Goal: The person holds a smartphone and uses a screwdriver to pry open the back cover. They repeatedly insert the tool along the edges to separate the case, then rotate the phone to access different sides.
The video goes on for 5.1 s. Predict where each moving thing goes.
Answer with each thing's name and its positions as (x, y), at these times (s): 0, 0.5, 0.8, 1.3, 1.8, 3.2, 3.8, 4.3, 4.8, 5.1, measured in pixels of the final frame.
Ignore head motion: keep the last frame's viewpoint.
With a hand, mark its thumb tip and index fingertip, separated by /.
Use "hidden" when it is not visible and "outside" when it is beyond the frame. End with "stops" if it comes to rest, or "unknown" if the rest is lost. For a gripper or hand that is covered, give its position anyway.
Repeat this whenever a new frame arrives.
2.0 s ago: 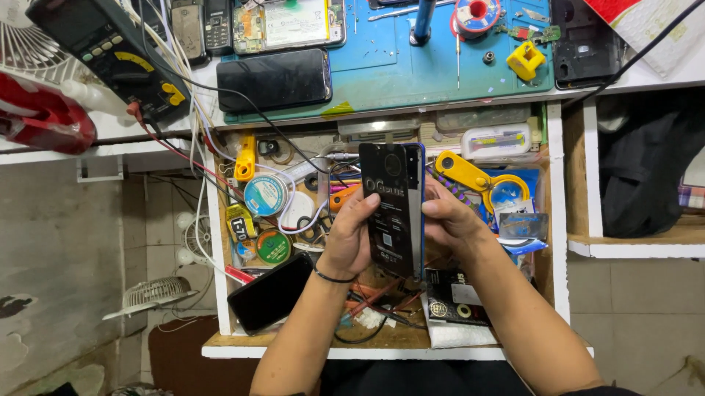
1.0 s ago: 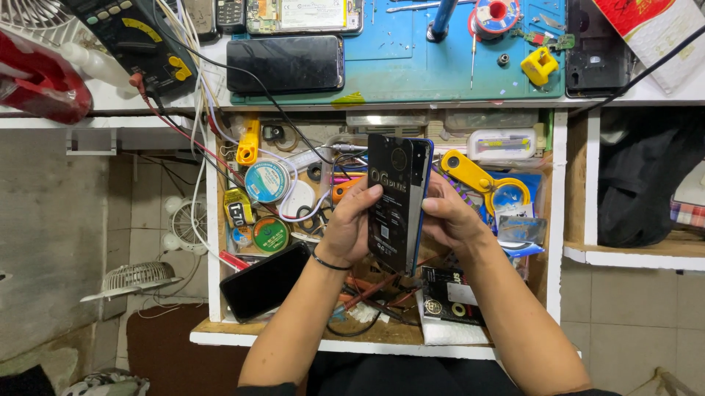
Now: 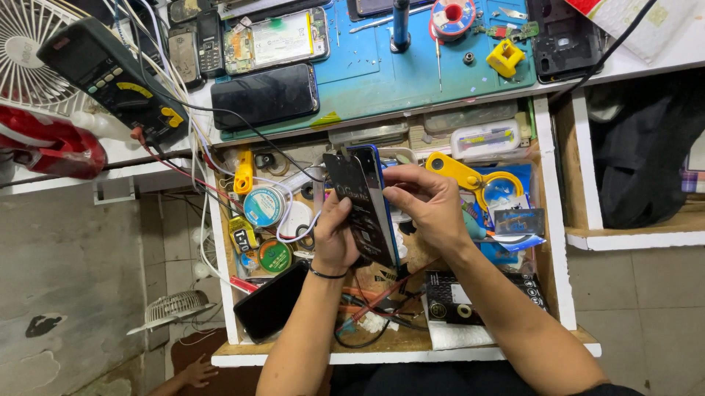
left hand: (346, 199)/(355, 191) (348, 198)/(353, 186) (348, 197)/(354, 185) (347, 195)/(352, 183) (345, 193)/(353, 181) (348, 191)/(358, 176) (345, 192)/(353, 171) stops
right hand: (380, 191)/(378, 171) (382, 184)/(381, 168) (381, 184)/(383, 161) (379, 183)/(382, 162) (382, 180)/(379, 170) (382, 176)/(380, 170) stops

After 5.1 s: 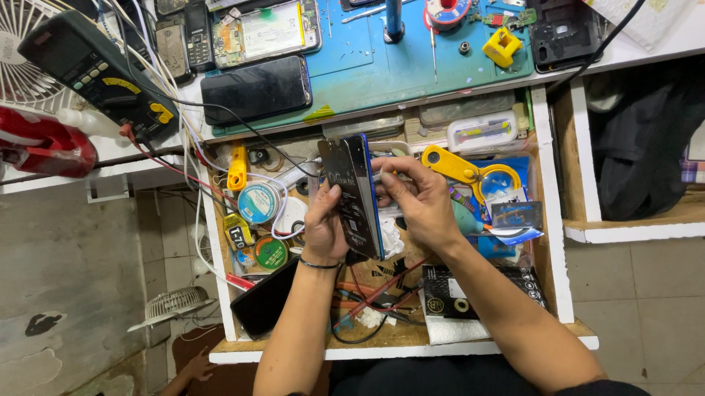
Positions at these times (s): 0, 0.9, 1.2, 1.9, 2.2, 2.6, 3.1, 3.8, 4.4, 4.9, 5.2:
blue smartphone with loose black screen panel: (352, 196) (342, 198) (339, 200) (327, 185) (324, 183) (322, 182) (324, 182) (328, 182) (331, 181) (339, 183) (339, 184)
left hand: (339, 184)/(348, 169) (325, 187)/(333, 172) (323, 187)/(331, 172) (311, 182)/(316, 162) (311, 183)/(315, 164) (309, 183)/(313, 165) (313, 183)/(317, 166) (315, 181)/(318, 165) (316, 181)/(320, 164) (326, 184)/(330, 167) (325, 181)/(330, 166)
right hand: (383, 172)/(379, 174) (379, 196)/(378, 201) (380, 202)/(380, 207) (376, 203)/(378, 208) (365, 205)/(367, 212) (363, 204)/(365, 211) (367, 205)/(369, 212) (367, 199)/(374, 206) (372, 196)/(375, 199) stops

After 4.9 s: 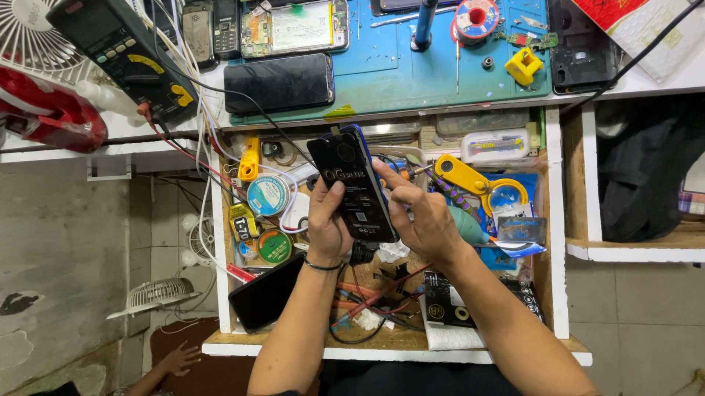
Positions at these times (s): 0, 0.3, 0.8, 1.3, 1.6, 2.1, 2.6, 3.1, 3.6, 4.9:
blue smartphone with loose black screen panel: (354, 184) (355, 184) (358, 187) (346, 182) (346, 183) (338, 183) (339, 183) (340, 189) stops
left hand: (341, 183)/(346, 167) (341, 180)/(347, 165) (344, 181)/(352, 168) (332, 177)/(338, 161) (331, 178)/(337, 163) (324, 177)/(330, 163) (325, 183)/(334, 162) (326, 186)/(338, 164) stops
right hand: (391, 201)/(392, 204) (394, 198)/(394, 202) (398, 197)/(400, 203) (390, 203)/(392, 207) (391, 201)/(392, 207) (431, 132)/(434, 136) (407, 108)/(421, 106) (407, 102)/(430, 80) (427, 92)/(440, 103) (421, 75)/(447, 95)

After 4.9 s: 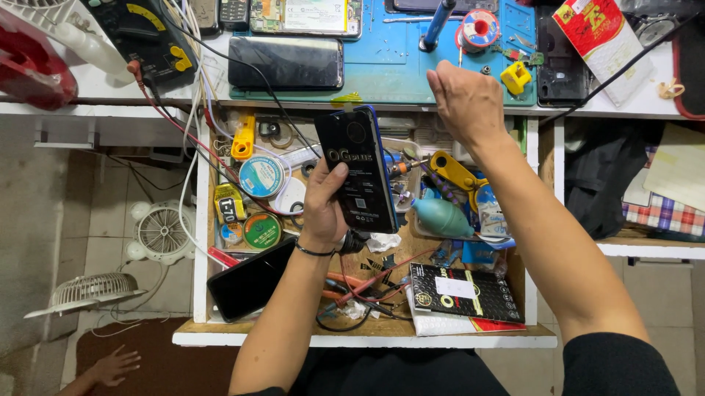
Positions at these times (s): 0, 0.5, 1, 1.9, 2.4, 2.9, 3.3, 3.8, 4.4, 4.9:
blue smartphone with loose black screen panel: (357, 171) (359, 168) (362, 169) (411, 166) (425, 174) (434, 169) (438, 167) (437, 166) (437, 166) (405, 176)
left hand: (343, 167)/(352, 146) (346, 167)/(355, 146) (353, 162)/(362, 152) (422, 163)/(409, 161) (400, 183)/(390, 145) (422, 211)/(388, 237) (424, 213)/(395, 244) (416, 209)/(388, 233) (401, 210)/(381, 232) (401, 180)/(409, 172)
right hand: (430, 72)/(451, 94) (421, 113)/(446, 112) (440, 112)/(432, 101) (432, 165)/(417, 147) (448, 165)/(428, 147) (455, 164)/(440, 158) (460, 161)/(446, 156) (459, 158)/(439, 143) (460, 159)/(446, 137) (435, 180)/(422, 158)

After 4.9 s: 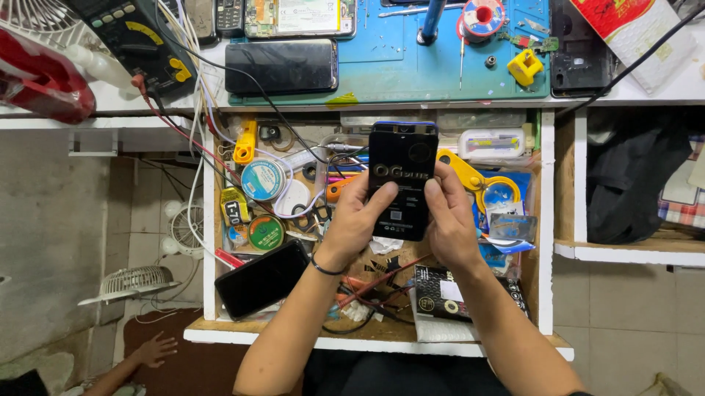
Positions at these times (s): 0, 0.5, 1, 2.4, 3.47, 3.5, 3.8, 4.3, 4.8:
blue smartphone with loose black screen panel: (401, 180) (380, 186) (366, 179) (343, 167) (369, 179) (369, 179) (393, 197) (397, 204) (416, 227)
left hand: (396, 185)/(405, 177) (365, 185)/(380, 164) (353, 182)/(364, 155) (325, 176)/(331, 145) (355, 185)/(364, 163) (354, 185)/(363, 163) (378, 201)/(388, 182) (382, 206)/(393, 193) (401, 238)/(409, 235)
right hand: (433, 184)/(420, 161) (429, 199)/(431, 150) (407, 201)/(403, 167) (395, 222)/(411, 239) (406, 207)/(424, 230) (406, 208)/(425, 230) (425, 195)/(437, 218) (444, 198)/(437, 215) (461, 211)/(455, 221)

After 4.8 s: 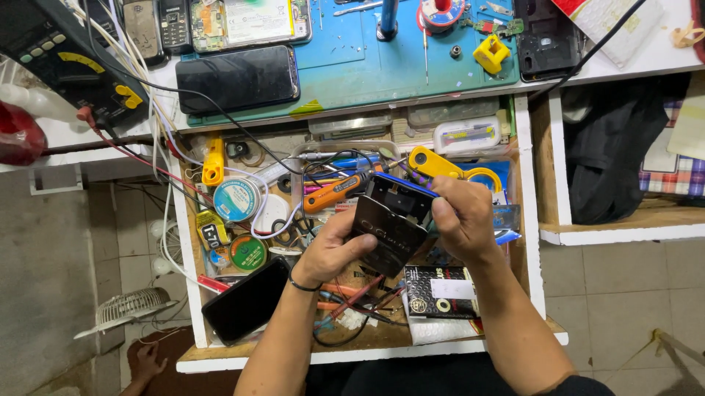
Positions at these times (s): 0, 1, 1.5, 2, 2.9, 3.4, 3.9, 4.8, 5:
blue smartphone with loose black screen panel: (392, 223) (336, 204) (343, 194) (362, 185) (347, 179) (345, 179) (340, 179) (381, 226) (371, 244)
left hand: (378, 237)/(385, 233) (312, 198)/(324, 206) (323, 191)/(332, 167) (348, 191)/(357, 170) (333, 185)/(338, 161) (333, 184)/(337, 160) (329, 183)/(334, 160) (310, 210)/(322, 185) (333, 227)/(341, 219)
right hand: (436, 202)/(432, 211) (413, 214)/(386, 210) (378, 219)/(383, 228) (404, 189)/(387, 149) (397, 220)/(385, 169) (394, 222)/(380, 168) (384, 212)/(381, 151) (397, 239)/(391, 245) (388, 261)/(382, 261)

